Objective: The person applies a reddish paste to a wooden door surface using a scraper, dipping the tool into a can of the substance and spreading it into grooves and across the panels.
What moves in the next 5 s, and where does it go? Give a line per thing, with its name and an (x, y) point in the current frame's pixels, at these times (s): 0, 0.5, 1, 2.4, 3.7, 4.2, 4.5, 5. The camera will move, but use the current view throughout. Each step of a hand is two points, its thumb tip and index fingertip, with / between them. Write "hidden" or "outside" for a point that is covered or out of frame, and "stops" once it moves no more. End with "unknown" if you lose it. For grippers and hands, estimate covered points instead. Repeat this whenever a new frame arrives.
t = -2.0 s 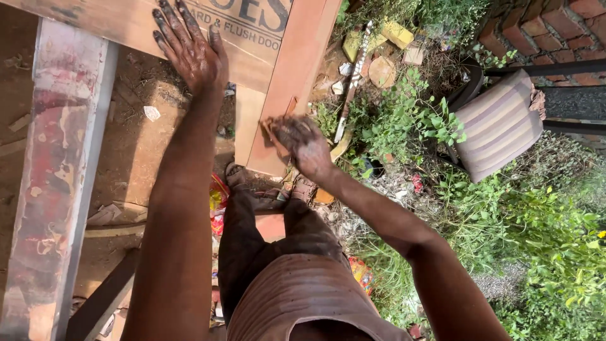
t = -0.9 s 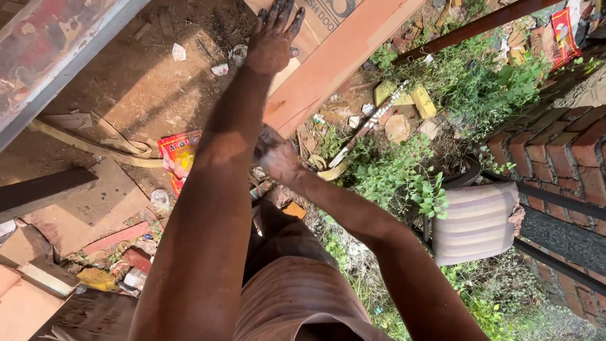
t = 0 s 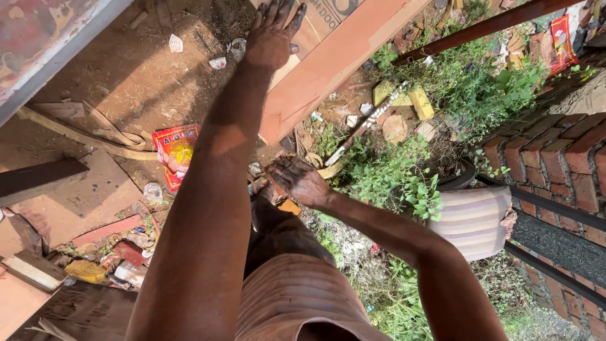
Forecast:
paste-covered flat scraper: (277, 163) (259, 142) (261, 139) (379, 37) (383, 58) (403, 20) (339, 82) outside
left hand: (297, 43)/(300, 3) (289, 34)/outside (292, 39)/outside (282, 52)/(295, 9) (273, 45)/(286, 2) (271, 49)/(285, 7) (298, 27)/outside (269, 27)/outside
right hand: (289, 162)/(271, 148) (267, 141)/(260, 132) (272, 143)/(265, 135) (377, 74)/(372, 38) (397, 83)/(380, 48) (388, 24)/(395, 28) (352, 84)/(351, 85) (487, 2)/outside

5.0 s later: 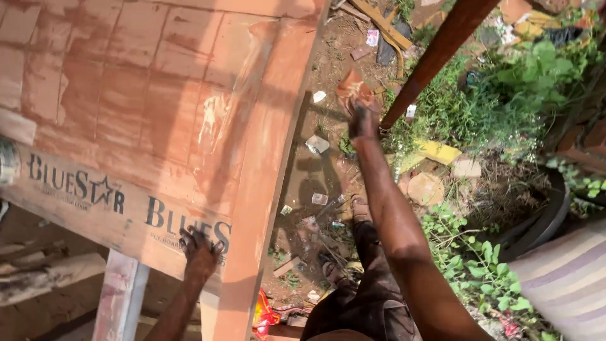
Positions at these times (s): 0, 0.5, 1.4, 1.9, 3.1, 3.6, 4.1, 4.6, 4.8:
paste-covered flat scraper: (352, 87) (345, 89) (357, 14) (324, 77) (317, 111) (315, 104) (321, 107) (278, 226) (307, 189)
left hand: (222, 246)/(190, 229) (213, 238)/(186, 209) (215, 233)/(183, 208) (211, 230)/(181, 204) (210, 232)/(184, 209) (216, 219)/(190, 198) (220, 223)/(193, 202) (225, 217)/(196, 195) (224, 217)/(195, 195)
right hand: (357, 100)/(361, 90) (350, 94)/(354, 77) (360, 32)/(359, 16) (336, 95)/(324, 79) (325, 130)/(317, 112) (312, 135)/(317, 115) (329, 121)/(326, 110) (287, 246)/(283, 228) (306, 205)/(303, 199)

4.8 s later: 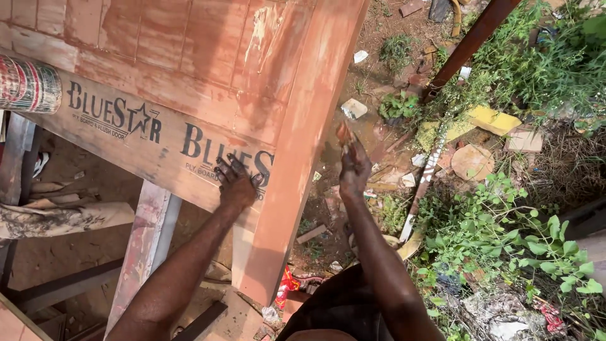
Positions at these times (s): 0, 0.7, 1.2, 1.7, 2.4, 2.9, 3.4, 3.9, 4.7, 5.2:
paste-covered flat scraper: (344, 134) (330, 121) (306, 188) (323, 156) (289, 263) (303, 227) (285, 299) (303, 259) (383, 117) (371, 54)
left hand: (259, 176)/(229, 156) (256, 171)/(224, 151) (253, 160)/(217, 141) (253, 163)/(220, 145) (252, 159)/(219, 143) (255, 154)/(225, 139) (257, 145)/(250, 146) (261, 156)/(242, 147) (274, 174)/(246, 156) (251, 157)/(231, 160)
right hand: (344, 151)/(340, 147) (341, 131)/(333, 123) (321, 201)/(317, 183) (326, 176)/(325, 161) (298, 270)/(294, 258) (310, 253)/(310, 235) (299, 313)/(287, 295) (312, 275)/(307, 263) (392, 134)/(411, 115) unknown

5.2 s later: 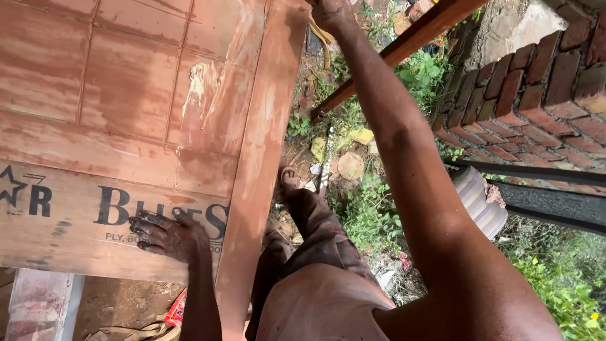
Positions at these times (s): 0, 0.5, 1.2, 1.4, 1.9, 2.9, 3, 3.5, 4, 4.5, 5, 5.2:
paste-covered flat scraper: (302, 107) (289, 51) (254, 1) outside (263, 2) (244, 64) (244, 58) (237, 53) (236, 75) (200, 52) (208, 165) (209, 72)
left hand: (175, 208)/(140, 214) (189, 203)/(154, 210) (209, 208)/(179, 216) (205, 207)/(176, 216) (202, 207)/(173, 218) (197, 205)/(164, 213) (198, 206)/(164, 213) (204, 210)/(172, 217) (205, 214)/(173, 222) (202, 212)/(170, 220) (202, 205)/(171, 214) (204, 206)/(172, 213)

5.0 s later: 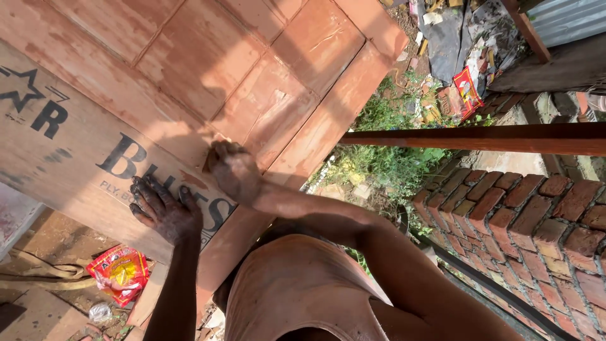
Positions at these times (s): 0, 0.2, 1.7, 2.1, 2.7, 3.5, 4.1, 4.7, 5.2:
paste-covered flat scraper: (214, 155) (267, 77) (51, 205) (72, 224) (127, 194) (198, 155) (158, 134) (227, 129) (270, 40)
left hand: (186, 187)/(150, 178) (188, 189)/(152, 179) outside (118, 327)/(104, 338) (110, 244)/(76, 242) (143, 204)/(115, 191) (144, 194)/(111, 178) (134, 180)/(95, 174) (145, 177)/(109, 170)
right hand: (221, 160)/(215, 152) (262, 84)/(269, 83) (82, 183)/(51, 192) (92, 217)/(75, 227) (259, 96)/(259, 94) (208, 160)/(198, 146) (167, 149)/(161, 143) (230, 133)/(225, 131) (271, 42)/(267, 37)

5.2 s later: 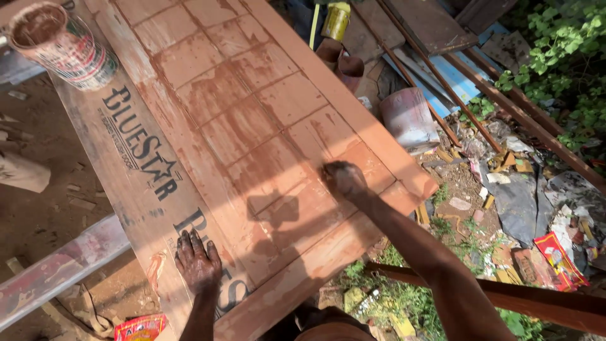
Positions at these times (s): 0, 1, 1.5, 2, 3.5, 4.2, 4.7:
paste-covered flat scraper: (328, 172) (341, 159) (350, 183) (355, 182) (373, 156) (360, 145) (313, 136)
right hand: (328, 173)/(326, 171) (352, 164)/(342, 158) (358, 190)/(346, 178) (360, 181)/(351, 177) (383, 161)/(376, 154) (366, 149)/(360, 142) (319, 134)/(311, 130)

